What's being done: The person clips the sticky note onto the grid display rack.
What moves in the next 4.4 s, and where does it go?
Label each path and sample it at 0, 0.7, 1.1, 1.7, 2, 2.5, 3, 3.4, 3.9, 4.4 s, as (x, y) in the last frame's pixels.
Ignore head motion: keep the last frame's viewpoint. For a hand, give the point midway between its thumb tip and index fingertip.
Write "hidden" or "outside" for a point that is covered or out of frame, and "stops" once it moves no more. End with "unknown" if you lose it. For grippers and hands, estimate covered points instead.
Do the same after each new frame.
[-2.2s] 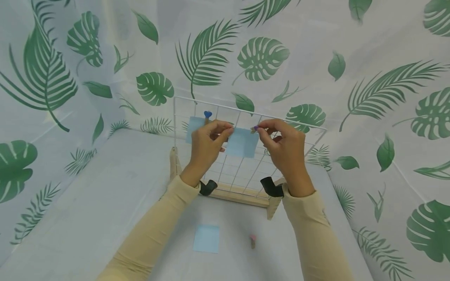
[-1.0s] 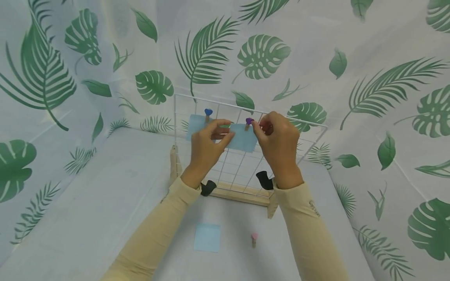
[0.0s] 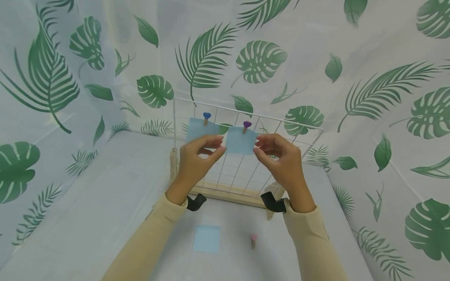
left hand: (232, 144) (229, 158) (228, 166) (221, 175) (216, 181) (217, 191) (212, 194) (210, 199) (211, 204) (209, 215)
right hand: (264, 146) (266, 162) (266, 171) (267, 181) (267, 188) (268, 198) (268, 204) (270, 208) (270, 216) (266, 224)

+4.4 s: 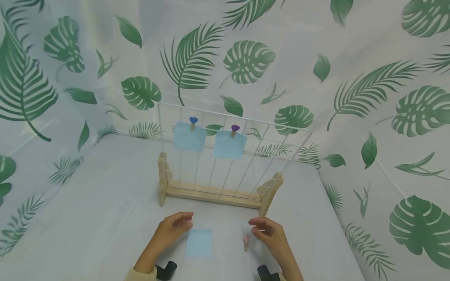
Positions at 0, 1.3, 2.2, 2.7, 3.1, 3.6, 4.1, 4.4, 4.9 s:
light blue sticky note: (199, 243) (199, 245) (200, 241) (203, 237) (208, 235) (213, 230) (219, 227) (221, 226) (227, 219)
pink heart clothespin: (246, 243) (247, 244) (249, 243) (252, 236) (253, 231) (257, 226) (261, 220) (264, 216) (268, 212)
left hand: (200, 219) (197, 233) (200, 228) (203, 224) (207, 222) (213, 217) (217, 214) (220, 213) (226, 206)
right hand: (257, 225) (254, 240) (256, 237) (258, 230) (260, 226) (264, 220) (268, 215) (271, 212) (274, 207)

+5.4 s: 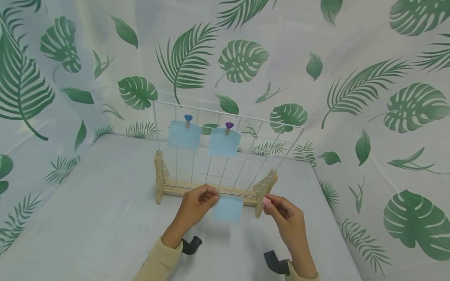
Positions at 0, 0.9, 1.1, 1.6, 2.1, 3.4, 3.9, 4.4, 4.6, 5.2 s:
light blue sticky note: (228, 208) (235, 195) (237, 194) (239, 187) (243, 182) (253, 166) (255, 160) (257, 157) (258, 155) (259, 151)
pink heart clothespin: (266, 203) (268, 195) (268, 194) (271, 188) (272, 183) (273, 165) (275, 156) (277, 152) (277, 149) (274, 143)
left hand: (227, 196) (234, 183) (235, 182) (237, 175) (242, 170) (252, 153) (252, 147) (255, 144) (256, 143) (257, 140)
right hand: (272, 199) (275, 192) (275, 191) (278, 185) (280, 180) (283, 163) (286, 154) (288, 149) (288, 146) (287, 141)

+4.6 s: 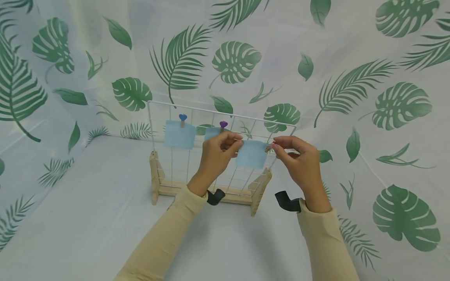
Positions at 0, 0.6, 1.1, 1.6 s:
pink heart clothespin: (270, 148) (268, 141) (269, 136) (261, 134)
right hand: (281, 144) (279, 139) (280, 133) (271, 130)

